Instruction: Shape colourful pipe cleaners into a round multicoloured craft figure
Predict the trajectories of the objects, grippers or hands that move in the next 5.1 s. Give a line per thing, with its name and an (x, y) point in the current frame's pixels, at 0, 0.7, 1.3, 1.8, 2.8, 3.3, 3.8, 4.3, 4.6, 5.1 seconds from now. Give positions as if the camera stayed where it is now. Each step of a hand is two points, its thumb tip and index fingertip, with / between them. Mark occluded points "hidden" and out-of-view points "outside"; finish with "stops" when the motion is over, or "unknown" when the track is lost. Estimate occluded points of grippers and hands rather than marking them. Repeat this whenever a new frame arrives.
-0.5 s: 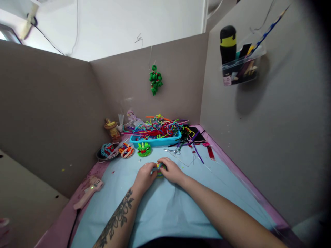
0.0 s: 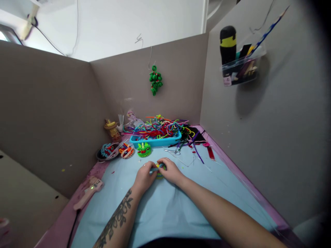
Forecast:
left hand: (155, 172)/(156, 169) (154, 171)/(157, 171) (156, 170)/(153, 168) (156, 170)/(154, 170) (151, 165)/(153, 163) (153, 166)/(154, 165) (150, 164)/(151, 163) (149, 168)/(151, 167) (150, 166)/(151, 165) (151, 165)/(150, 163)

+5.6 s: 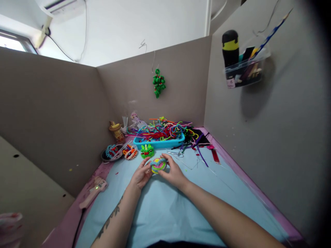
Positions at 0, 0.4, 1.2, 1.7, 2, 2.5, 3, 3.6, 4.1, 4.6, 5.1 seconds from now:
left hand: (152, 165)/(150, 158) (151, 163)/(150, 161) (161, 170)/(159, 161) (160, 169)/(158, 162) (161, 170)/(159, 165) (162, 171)/(161, 167) (163, 171)/(161, 167) (161, 168)/(159, 165) (162, 169)/(158, 164) (162, 170)/(158, 165) (162, 169)/(161, 163)
right hand: (160, 172)/(162, 155) (160, 172)/(162, 156) (163, 167)/(160, 167) (165, 169)/(162, 169) (165, 169)/(162, 169) (165, 170)/(163, 169) (166, 170)/(164, 169) stops

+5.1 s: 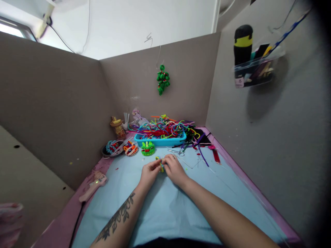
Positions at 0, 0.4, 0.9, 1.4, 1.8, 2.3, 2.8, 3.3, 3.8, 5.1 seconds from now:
round multicoloured pipe cleaner figure: (161, 165) (161, 164) (161, 164) (161, 167) (161, 166) (162, 165) (164, 167) (168, 175) (167, 175) (165, 177)
left hand: (163, 167)/(162, 160) (164, 167)/(163, 161) (161, 167)/(162, 161) (162, 166)/(161, 163) (160, 165)/(157, 163) (163, 169)/(159, 165) (163, 169)/(158, 164) (164, 174)/(164, 170) (162, 170)/(165, 170) (164, 170)/(163, 176)
right hand: (166, 165)/(163, 165) (165, 166)/(162, 167) (165, 165)/(162, 166) (163, 166)/(161, 167) (164, 165)/(161, 166) (165, 164)/(162, 165) (166, 161)/(163, 160) (166, 169)/(169, 173) (165, 168)/(168, 172) (163, 172)/(166, 175)

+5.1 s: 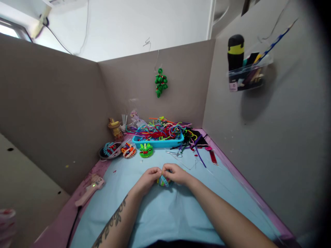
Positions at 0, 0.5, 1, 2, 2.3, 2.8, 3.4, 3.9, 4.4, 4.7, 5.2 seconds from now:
round multicoloured pipe cleaner figure: (164, 179) (166, 169) (161, 164) (160, 164) (160, 162) (160, 162) (158, 162) (161, 166) stops
left hand: (163, 172)/(162, 177) (161, 170)/(161, 163) (157, 168)/(155, 158) (154, 165)/(154, 159) (157, 166)/(155, 155) (158, 166)/(156, 158) (152, 163)/(150, 154) (155, 164)/(156, 157) (159, 167)/(153, 155) (159, 167)/(154, 155) (157, 165)/(153, 155)
right hand: (162, 173)/(164, 176) (170, 155)/(166, 159) (162, 168)/(163, 155) (163, 167)/(163, 157) (165, 163)/(164, 156) (165, 165)/(164, 159) (161, 170)/(161, 156) (159, 173)/(158, 159) (161, 167)/(159, 156) stops

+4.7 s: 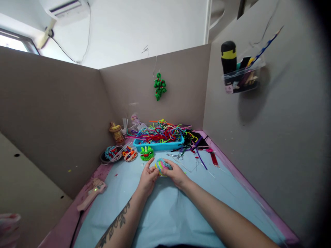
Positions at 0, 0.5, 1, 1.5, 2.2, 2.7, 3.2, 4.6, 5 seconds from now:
left hand: (160, 169)/(154, 158) (158, 168)/(154, 158) (157, 169)/(154, 158) (160, 168)/(151, 161) (156, 166)/(151, 162) (154, 166)/(154, 160) (159, 170)/(158, 163) stops
right hand: (162, 170)/(161, 159) (161, 172)/(160, 159) (160, 175)/(159, 161) (160, 175)/(159, 162) (160, 180)/(158, 161) (165, 167)/(166, 157) (167, 166)/(166, 158) stops

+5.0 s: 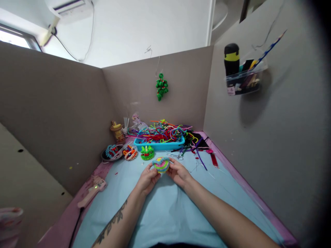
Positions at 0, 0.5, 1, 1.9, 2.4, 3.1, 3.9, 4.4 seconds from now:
round multicoloured pipe cleaner figure: (161, 165) (162, 164) (161, 165) (160, 167) (160, 166) (160, 166) (162, 168) (162, 171)
left hand: (159, 170)/(156, 162) (156, 167)/(154, 161) (155, 168)/(154, 163) (159, 170)/(154, 159) (160, 172)/(156, 160) (159, 172)/(154, 159) (151, 164)/(155, 160) (155, 168)/(158, 163)
right hand: (169, 164)/(169, 158) (168, 165)/(168, 157) (169, 164)/(168, 158) (167, 164)/(168, 164) (168, 164)/(169, 164) (169, 161)/(169, 164) (168, 164)/(168, 162) (167, 166)/(167, 164)

